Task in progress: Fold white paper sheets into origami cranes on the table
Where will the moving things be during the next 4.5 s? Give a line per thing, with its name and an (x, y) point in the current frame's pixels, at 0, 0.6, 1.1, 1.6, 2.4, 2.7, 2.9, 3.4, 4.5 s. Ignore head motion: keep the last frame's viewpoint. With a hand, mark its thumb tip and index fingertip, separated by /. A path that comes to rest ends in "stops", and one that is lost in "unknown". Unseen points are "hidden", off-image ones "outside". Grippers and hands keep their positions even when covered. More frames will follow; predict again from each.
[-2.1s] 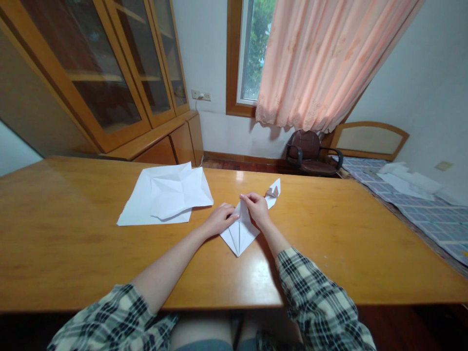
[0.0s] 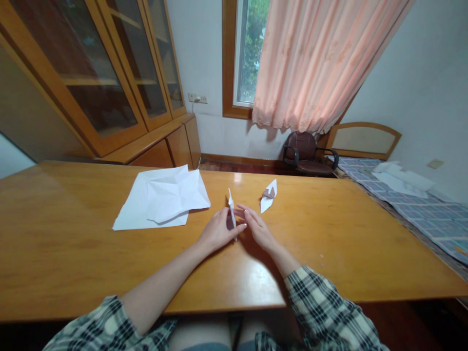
white folded origami paper: (232, 214) (236, 211) (240, 230) (238, 227) (237, 227) (238, 226) (238, 226) (239, 221) (236, 221)
left hand: (243, 225)/(236, 215) (235, 215)/(236, 209) (234, 218)/(230, 207) (231, 216)/(235, 209) (229, 249)/(240, 224) (231, 229)/(233, 228) (232, 221)/(226, 225) (232, 219)/(225, 222) (220, 221)/(225, 221)
right hand: (246, 212)/(237, 206) (252, 206)/(253, 196) (243, 221)/(243, 201) (247, 222)/(244, 209) (250, 235)/(245, 229) (250, 227)/(247, 229) (251, 219)/(251, 225) (248, 219)/(249, 217) (251, 221)/(247, 217)

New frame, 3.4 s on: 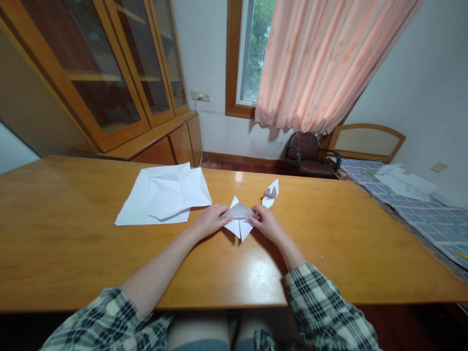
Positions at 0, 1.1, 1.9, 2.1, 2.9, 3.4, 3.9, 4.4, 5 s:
left hand: (233, 217)/(226, 220) (221, 219)/(226, 219) (228, 215)/(228, 217) (226, 214)/(227, 216) (230, 211)/(229, 216) (229, 204)/(229, 219) (232, 212)/(234, 213) (235, 214)/(230, 215) (233, 217)/(230, 214)
right hand: (249, 217)/(250, 216) (252, 220)/(248, 216) (249, 216)/(248, 216) (248, 216)/(248, 218) (249, 214)/(248, 206) (243, 206)/(243, 206) (245, 212)/(242, 209) (244, 213)/(247, 215) (242, 219)/(246, 216)

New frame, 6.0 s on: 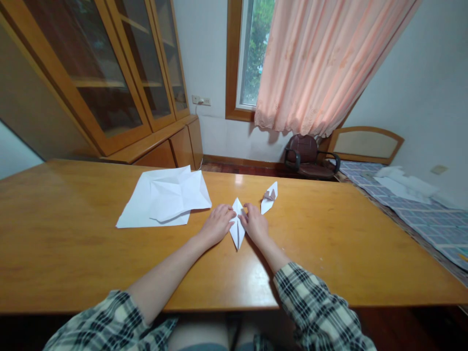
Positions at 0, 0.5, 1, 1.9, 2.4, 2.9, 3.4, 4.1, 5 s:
left hand: (233, 221)/(236, 217) (233, 224)/(238, 214) (233, 224)/(237, 213) (234, 225)/(237, 214) (239, 229)/(238, 214) (240, 241)/(238, 214) (241, 240)/(238, 210) unknown
right hand: (241, 215)/(244, 208) (242, 216)/(240, 211) (241, 208)/(239, 204) (239, 230)/(242, 214) (240, 242)/(242, 216) (240, 248)/(243, 216) (242, 229)/(244, 216) stops

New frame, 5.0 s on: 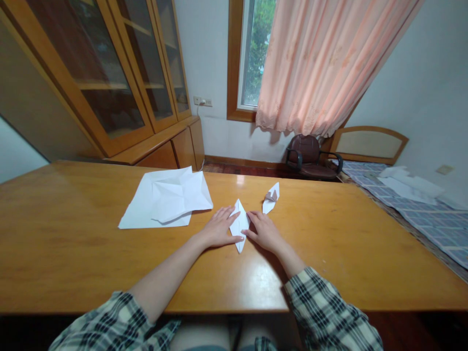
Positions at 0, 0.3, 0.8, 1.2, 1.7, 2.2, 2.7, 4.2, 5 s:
right hand: (244, 231)/(246, 215) (245, 229)/(247, 217) (246, 228)/(247, 217) (249, 223)/(247, 217) (248, 220)/(252, 224) stops

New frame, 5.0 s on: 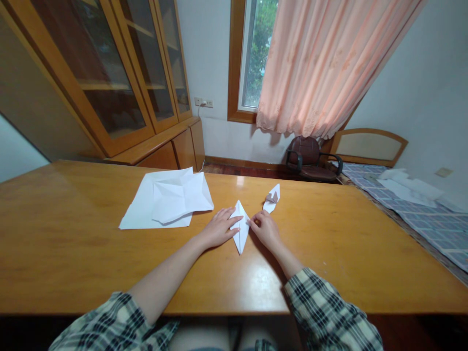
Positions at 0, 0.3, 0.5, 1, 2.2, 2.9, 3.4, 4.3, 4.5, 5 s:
left hand: (240, 229)/(243, 218) (240, 229)/(243, 219) (240, 229)/(243, 219) (240, 229)/(242, 218) (235, 227)/(226, 220) (234, 223)/(229, 222) (236, 222)/(235, 222) (236, 222)/(237, 225) (237, 225)/(238, 222) (238, 223)/(239, 220)
right hand: (250, 220)/(252, 224) (249, 220)/(250, 221) (249, 220)/(248, 221) (246, 226)/(242, 224) (246, 233)/(243, 231) (245, 232)/(240, 226) (245, 230)/(238, 226) (244, 225)/(247, 219) stops

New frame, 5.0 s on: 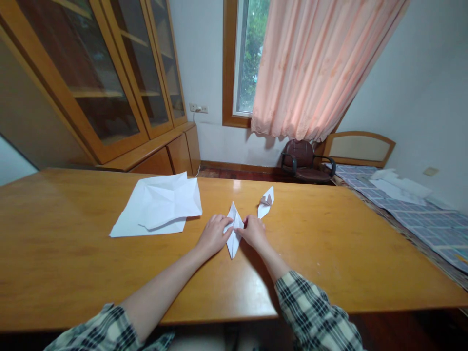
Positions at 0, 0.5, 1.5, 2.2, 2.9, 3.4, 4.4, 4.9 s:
white folded origami paper: (233, 230) (232, 218) (234, 219) (231, 220) (231, 221) (235, 217) stops
left hand: (232, 227)/(234, 223) (234, 218)/(236, 215) (225, 209)/(235, 214) (231, 216)/(233, 218) (235, 219)/(237, 215) (234, 221)/(229, 213) (232, 218)/(232, 220) (231, 221)/(233, 214)
right hand: (237, 228)/(243, 224) (232, 223)/(234, 210) (237, 217)/(237, 217) (236, 215)/(235, 223) (235, 217)/(235, 222) (236, 216)/(240, 224) (235, 217)/(234, 215) (236, 220)/(234, 219)

